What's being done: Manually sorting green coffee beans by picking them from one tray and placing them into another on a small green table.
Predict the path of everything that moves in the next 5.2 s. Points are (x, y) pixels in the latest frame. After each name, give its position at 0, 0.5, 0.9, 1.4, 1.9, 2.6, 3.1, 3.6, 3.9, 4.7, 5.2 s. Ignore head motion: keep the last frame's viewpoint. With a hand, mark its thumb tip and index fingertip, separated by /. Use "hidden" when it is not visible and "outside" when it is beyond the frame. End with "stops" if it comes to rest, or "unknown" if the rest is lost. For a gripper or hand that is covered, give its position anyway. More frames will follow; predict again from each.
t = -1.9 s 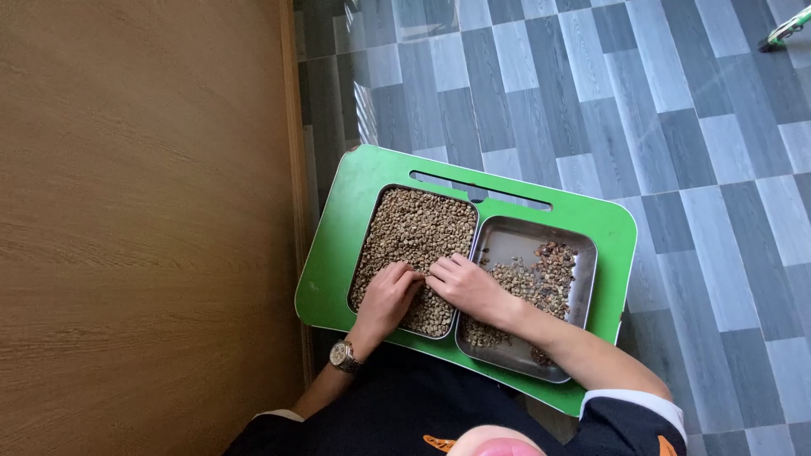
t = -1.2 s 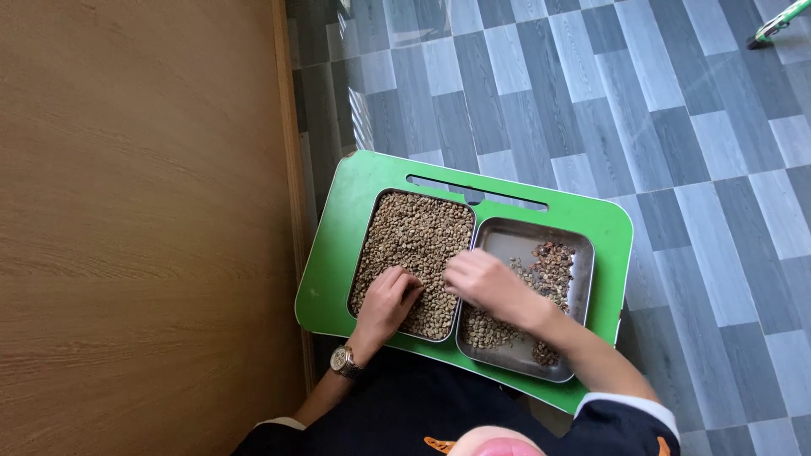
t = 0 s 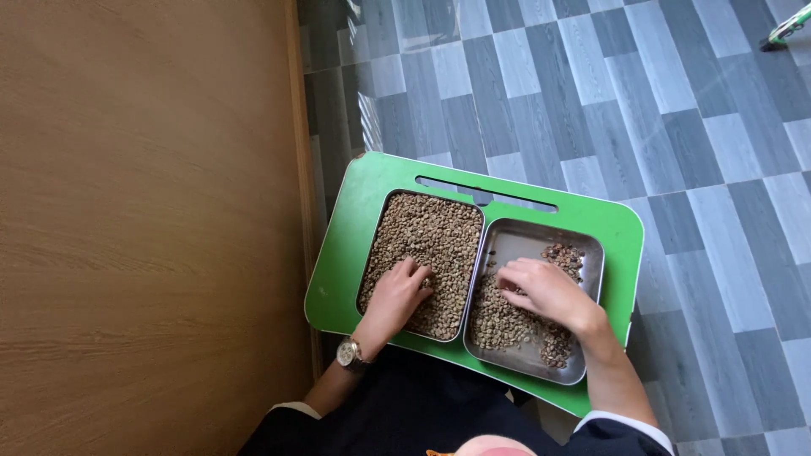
green coffee bean: hidden hidden hidden hidden hidden hidden (434, 270) (485, 284) (496, 285) hidden hidden
left hand: (429, 292)/(426, 275) (430, 281)/(427, 282) (428, 279)/(425, 281) (437, 293)/(426, 283) (433, 278)/(432, 276) (438, 283)/(429, 282) (433, 275)/(431, 280) (483, 290)/(486, 287) (491, 285)/(495, 291) (512, 322)/(512, 316) (476, 299)/(470, 293)
right hand: (502, 291)/(501, 282) (497, 292)/(502, 279) (495, 291)/(500, 276) (495, 292)/(500, 273) (494, 290)/(499, 271) (494, 292)/(499, 272) (494, 291)/(498, 270) (487, 290)/(486, 267) (493, 290)/(487, 268) (489, 318)/(489, 281) (488, 296)/(491, 276)

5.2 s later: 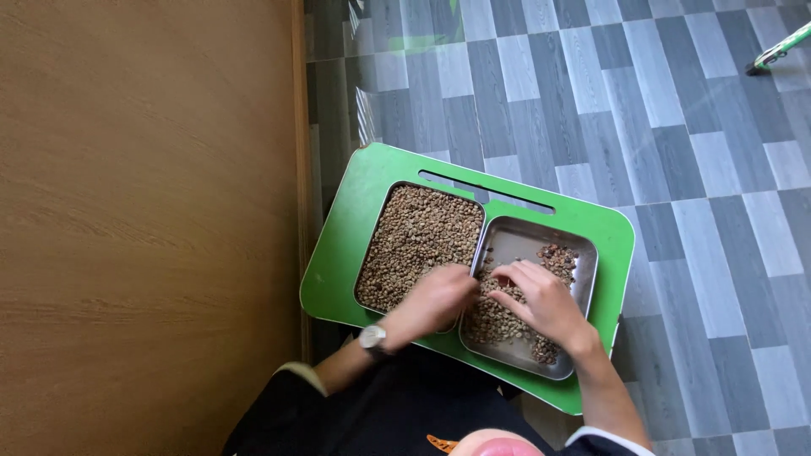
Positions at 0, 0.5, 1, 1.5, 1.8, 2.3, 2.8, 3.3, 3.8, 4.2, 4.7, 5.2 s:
green coffee bean: hidden hidden hidden (433, 275) (486, 303) hidden hidden hidden hidden hidden hidden hidden
left hand: (477, 296)/(471, 290) (426, 286)/(425, 280) (413, 276)/(414, 275) (416, 277)/(416, 276) (415, 276)/(414, 275) (411, 277)/(417, 278) (415, 277)/(421, 278) (420, 277)/(429, 276) (413, 272)/(423, 271) (416, 278)/(421, 283) (425, 292)/(419, 287) (425, 288)/(421, 270)
right hand: (490, 293)/(492, 273) (442, 293)/(441, 274) (429, 279)/(430, 275) (436, 281)/(433, 275) (486, 305)/(491, 304) (425, 282)/(419, 273) (450, 289)/(448, 286) (435, 287)/(437, 276) (429, 275)/(429, 265) (446, 285)/(443, 283) (428, 286)/(433, 288) (474, 311)/(476, 311)

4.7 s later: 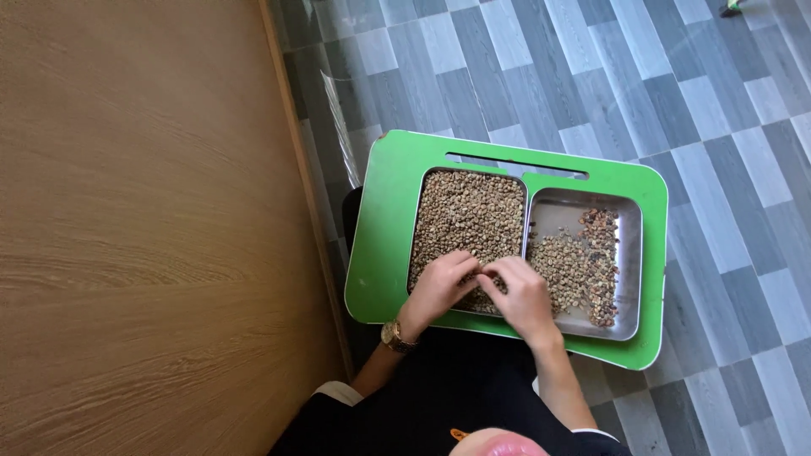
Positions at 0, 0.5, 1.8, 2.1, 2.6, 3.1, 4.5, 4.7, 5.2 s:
green coffee bean: hidden hidden (471, 260) (473, 260) (520, 276) hidden hidden hidden hidden
left hand: (480, 280)/(475, 276) (473, 275)/(467, 259) (472, 264)/(470, 262) (472, 264)/(470, 264) (472, 264)/(471, 263) (477, 268)/(476, 270) (477, 274)/(473, 272) (480, 280)/(475, 276) (481, 279)/(474, 284)
right hand: (479, 274)/(483, 275) (523, 290)/(527, 290) (473, 264)/(475, 263) (474, 263)/(475, 260) (520, 278)/(522, 279) (477, 272)/(478, 266) (473, 276)/(477, 270) (495, 281)/(497, 278) (506, 287)/(514, 273)

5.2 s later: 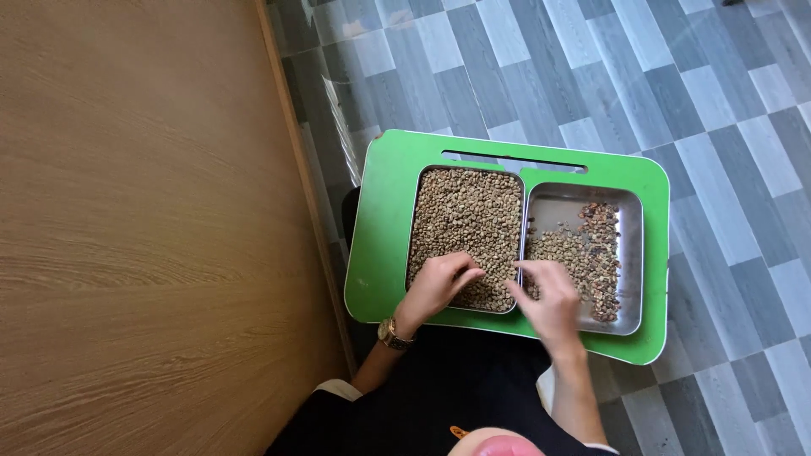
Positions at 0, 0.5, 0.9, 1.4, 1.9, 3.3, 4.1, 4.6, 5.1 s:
green coffee bean: hidden hidden hidden hidden hidden (479, 262) (536, 269) hidden hidden
left hand: (481, 272)/(474, 277) (478, 272)/(475, 280) (475, 272)/(473, 249) (475, 261)/(469, 263) (472, 264)/(465, 264) (472, 261)/(479, 261) (476, 266)/(475, 263) (470, 273)/(468, 270) (472, 283)/(464, 275)
right hand: (508, 280)/(515, 265) (490, 276)/(491, 275) (564, 290)/(566, 288) (483, 279)/(487, 257) (478, 267)/(477, 262) (481, 268)/(479, 264) (537, 268)/(546, 272) (477, 264)/(478, 271) (477, 274)/(480, 277)

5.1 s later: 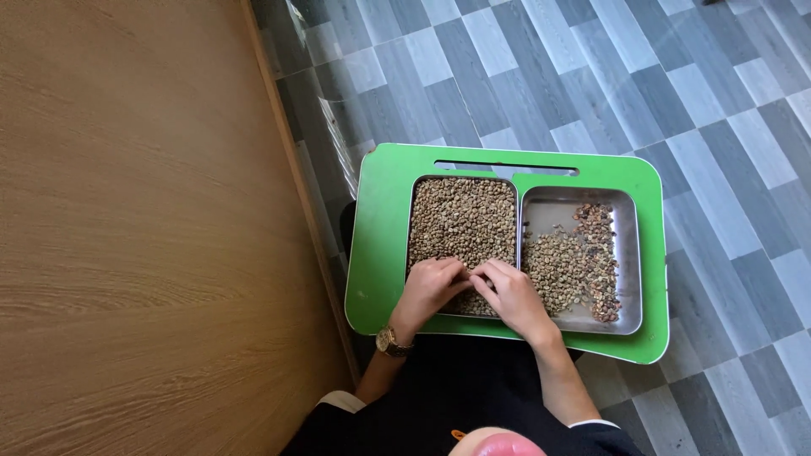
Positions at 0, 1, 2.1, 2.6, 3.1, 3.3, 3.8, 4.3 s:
left hand: (468, 287)/(459, 280) (470, 268)/(464, 269) (477, 288)/(471, 282) (471, 270)/(462, 258) (469, 265)/(464, 269) stops
right hand: (472, 278)/(475, 281) (469, 274)/(471, 270) (481, 281)/(486, 281) (498, 275)/(499, 275) (515, 270)/(519, 268) (474, 282)/(478, 266) (473, 275)/(473, 271) (476, 271)/(473, 265)

